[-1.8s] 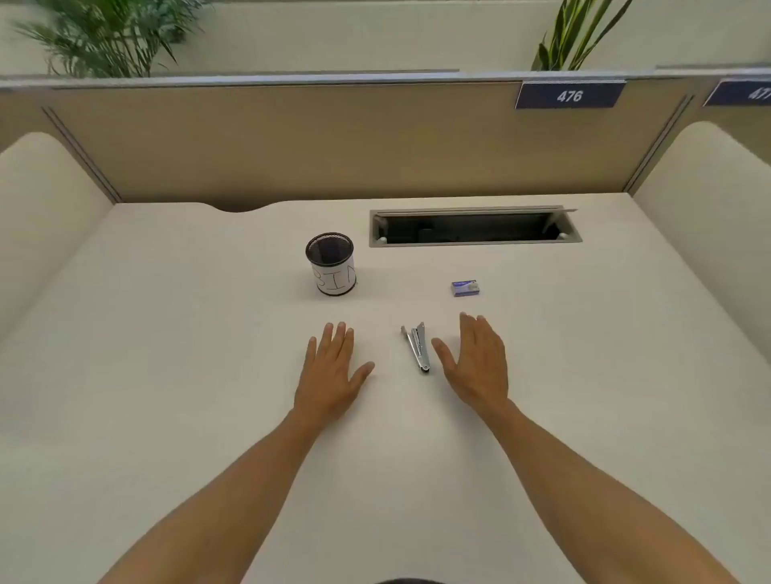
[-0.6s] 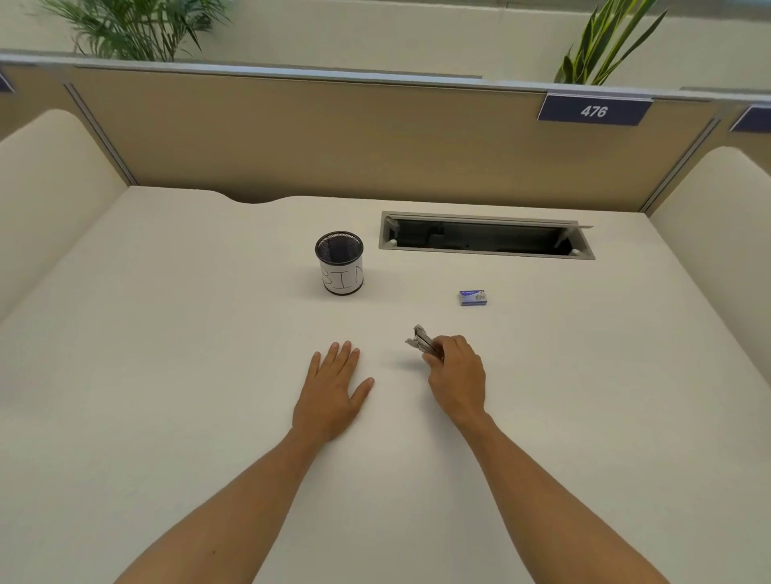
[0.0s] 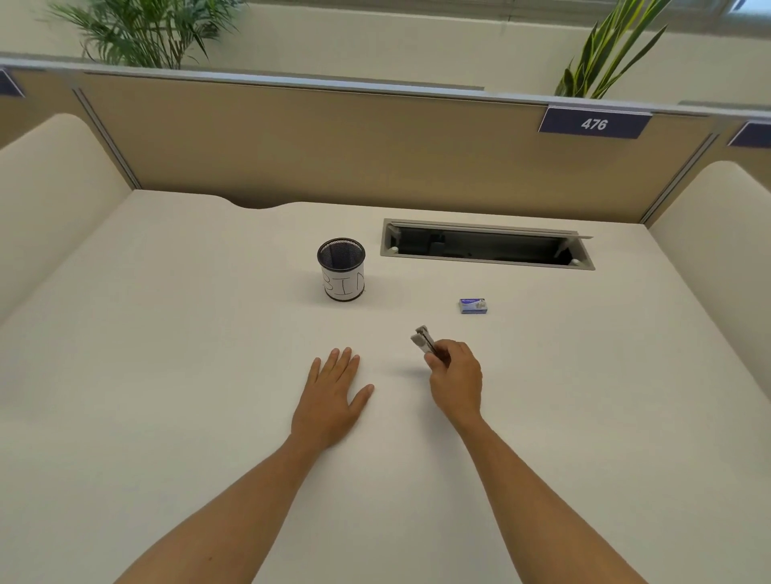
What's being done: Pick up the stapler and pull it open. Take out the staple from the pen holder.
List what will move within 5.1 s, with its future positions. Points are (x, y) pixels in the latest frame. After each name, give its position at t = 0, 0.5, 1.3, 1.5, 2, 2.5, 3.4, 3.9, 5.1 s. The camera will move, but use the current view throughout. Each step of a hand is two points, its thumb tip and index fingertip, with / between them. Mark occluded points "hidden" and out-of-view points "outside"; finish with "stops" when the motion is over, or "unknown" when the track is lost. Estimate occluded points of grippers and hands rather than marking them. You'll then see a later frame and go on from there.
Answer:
silver metal stapler: (428, 344) (421, 352) (430, 340) (427, 345) (419, 350) (429, 352) (438, 350) (441, 372) (448, 372)
left hand: (367, 385)/(354, 353) (367, 384)/(354, 352) (367, 385)/(354, 353) (376, 372)/(365, 355) (416, 329)/(425, 344) (399, 323)/(405, 337) (439, 380)/(435, 360) (444, 333)/(448, 316) (450, 375)/(448, 371)
right hand: (430, 357)/(431, 351) (428, 351)/(407, 351) (434, 341)/(415, 336) (433, 344)/(411, 339) (423, 336)/(408, 344) (453, 344)/(427, 356) (448, 319)/(429, 322) (451, 327)/(424, 327) (450, 343)/(429, 341)

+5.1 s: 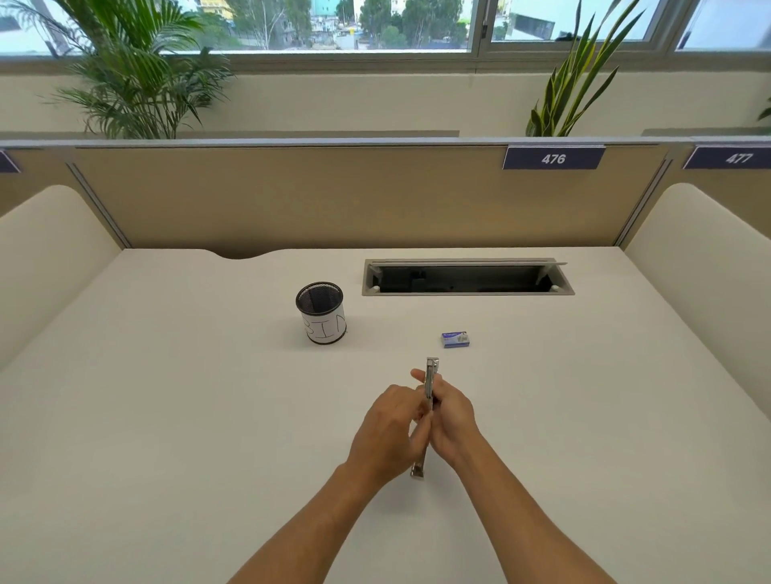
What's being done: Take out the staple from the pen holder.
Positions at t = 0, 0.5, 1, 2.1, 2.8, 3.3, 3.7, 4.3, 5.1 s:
silver metal stapler: (426, 412) (417, 422) (419, 424) (422, 417) (418, 419) stops
left hand: (428, 415)/(425, 411) (417, 379)/(418, 365) (418, 387)/(421, 376) (411, 382)/(412, 363) (407, 387)/(409, 374) (410, 385)/(412, 375) (411, 381)/(414, 372) (411, 390)/(415, 387) (406, 391)/(407, 387)
right hand: (429, 381)/(409, 380) (414, 382)/(396, 379) (420, 381)/(396, 380) (419, 375)/(395, 376) (414, 375)/(392, 374) (414, 378)/(393, 379) (413, 378)/(391, 379) (412, 384)/(392, 391) (409, 382)/(390, 388)

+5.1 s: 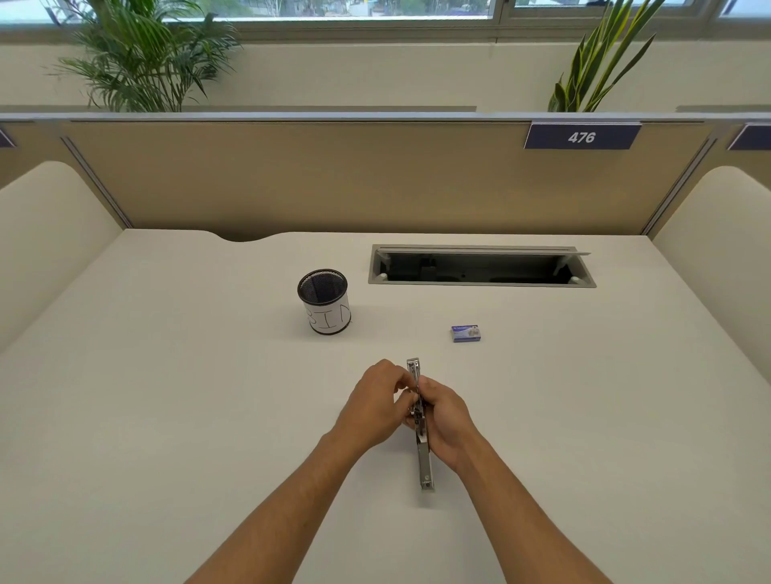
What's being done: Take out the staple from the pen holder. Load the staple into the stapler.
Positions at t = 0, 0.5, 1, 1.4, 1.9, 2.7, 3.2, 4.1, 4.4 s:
silver metal stapler: (420, 425) (419, 425) (418, 417) (422, 414) (422, 407) (416, 409) stops
small blue staple box: (466, 334) (466, 334) (466, 334) (466, 334) (466, 334) (466, 334) (466, 332) (429, 350) (429, 357)
left hand: (412, 390)/(413, 385) (414, 390)/(417, 393) (360, 330)/(361, 330) (326, 279)/(325, 277) (391, 323)/(387, 317) (415, 396)/(418, 389) (415, 398)/(415, 394) (421, 370)/(419, 342) (421, 370)/(421, 349)
right hand: (416, 380)/(394, 386) (415, 380)/(395, 387) (416, 376)/(396, 378) (421, 372)/(399, 374) (421, 368)/(403, 369) (436, 366)/(433, 362) (451, 332)/(483, 331) (413, 361)/(433, 341) (428, 360)/(444, 353)

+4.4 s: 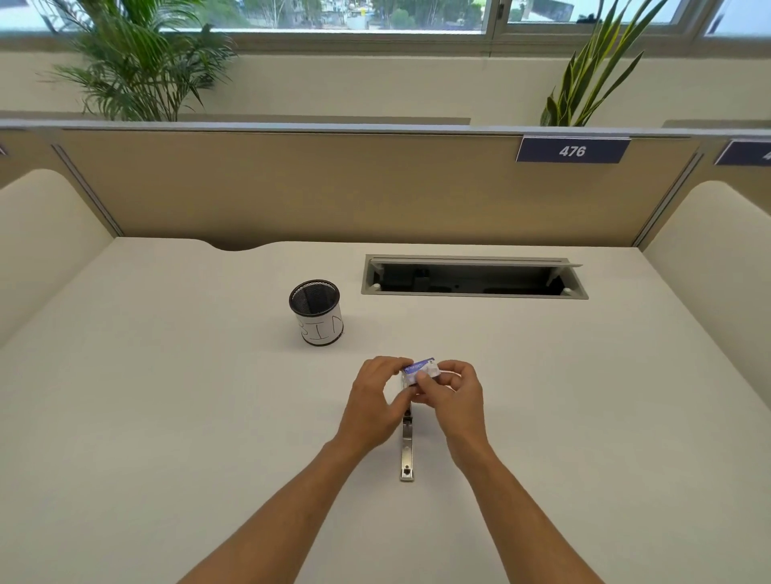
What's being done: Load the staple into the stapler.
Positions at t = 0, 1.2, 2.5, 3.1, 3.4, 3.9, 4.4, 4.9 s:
small blue staple box: (420, 371) (431, 376) (434, 378) (437, 377) (442, 378) (457, 381) (456, 383) (446, 383)
short strip of staples: hidden hidden hidden hidden (401, 355) (387, 394) (390, 400) hidden
left hand: (413, 384)/(412, 362) (409, 387)/(411, 373) (412, 381)/(410, 382) (416, 367)/(418, 370) (399, 349)/(402, 351) (381, 394)/(387, 392) (384, 393)/(385, 395) (414, 381)/(416, 374)
right hand: (419, 374)/(436, 366) (433, 374)/(429, 378) (437, 375)/(433, 379) (438, 376)/(433, 378) (444, 376)/(440, 380) (461, 380)/(456, 382) (458, 382)/(454, 385) (451, 380)/(456, 376)

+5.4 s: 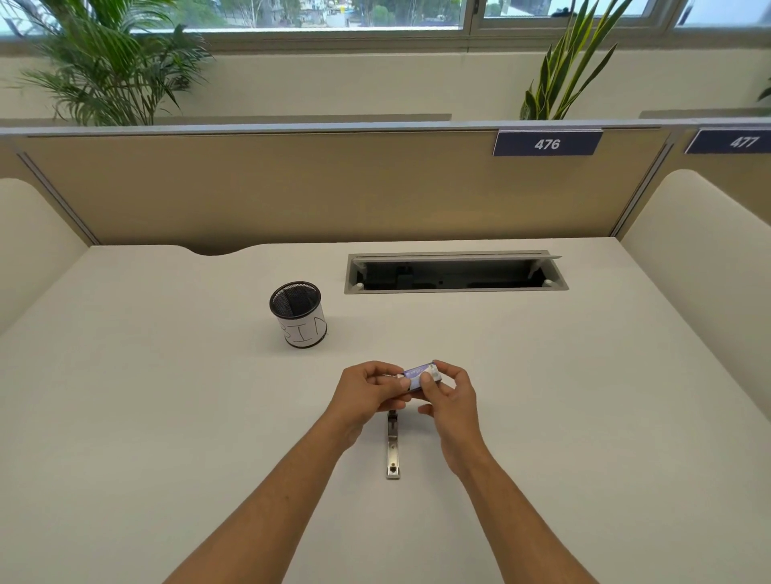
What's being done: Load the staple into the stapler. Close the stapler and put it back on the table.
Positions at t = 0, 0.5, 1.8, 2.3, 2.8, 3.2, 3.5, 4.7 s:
silver metal stapler: (393, 425) (393, 425) (393, 425) (393, 425) (393, 425) (395, 418) (397, 398) (405, 381)
small blue staple box: (422, 376) (417, 369) (453, 336) stops
left hand: (410, 383)/(403, 376) (415, 381)/(405, 377) (383, 397)/(376, 378) (379, 400)/(372, 386) (371, 395)/(371, 393) (369, 385)/(371, 382) (370, 385)/(373, 382) (388, 381)/(389, 374)
right hand: (425, 371)/(430, 364) (417, 378)/(422, 352) (438, 344)/(466, 337) (440, 336)/(469, 332) (415, 363)/(440, 361) (381, 409)/(399, 406) (404, 403)/(403, 399) (404, 386)/(399, 380)

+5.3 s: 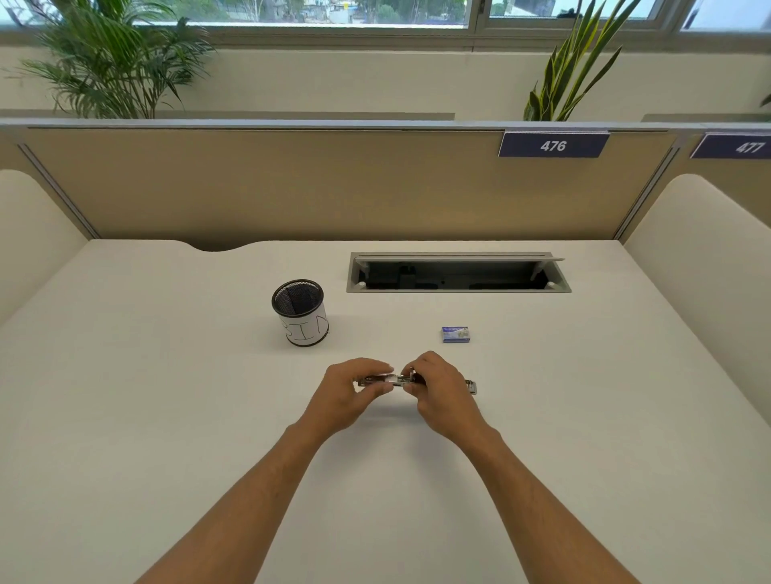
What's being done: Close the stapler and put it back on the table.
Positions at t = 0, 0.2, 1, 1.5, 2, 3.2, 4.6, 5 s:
silver metal stapler: (410, 380) (410, 379) (407, 379) (393, 377) (397, 382) (399, 368) stops
left hand: (391, 385)/(392, 368) (394, 373)/(388, 363) (363, 378)/(366, 362) (378, 361)/(381, 361) (371, 369)/(359, 355) (407, 372)/(401, 354) (397, 381)/(398, 355) (396, 382)/(397, 354)
right hand: (410, 384)/(404, 380) (407, 382)/(400, 378) (406, 383)/(401, 363) (417, 386)/(388, 359) (427, 390)/(411, 371) (390, 380)/(397, 365) (393, 378)/(400, 355) (393, 376)/(399, 354)

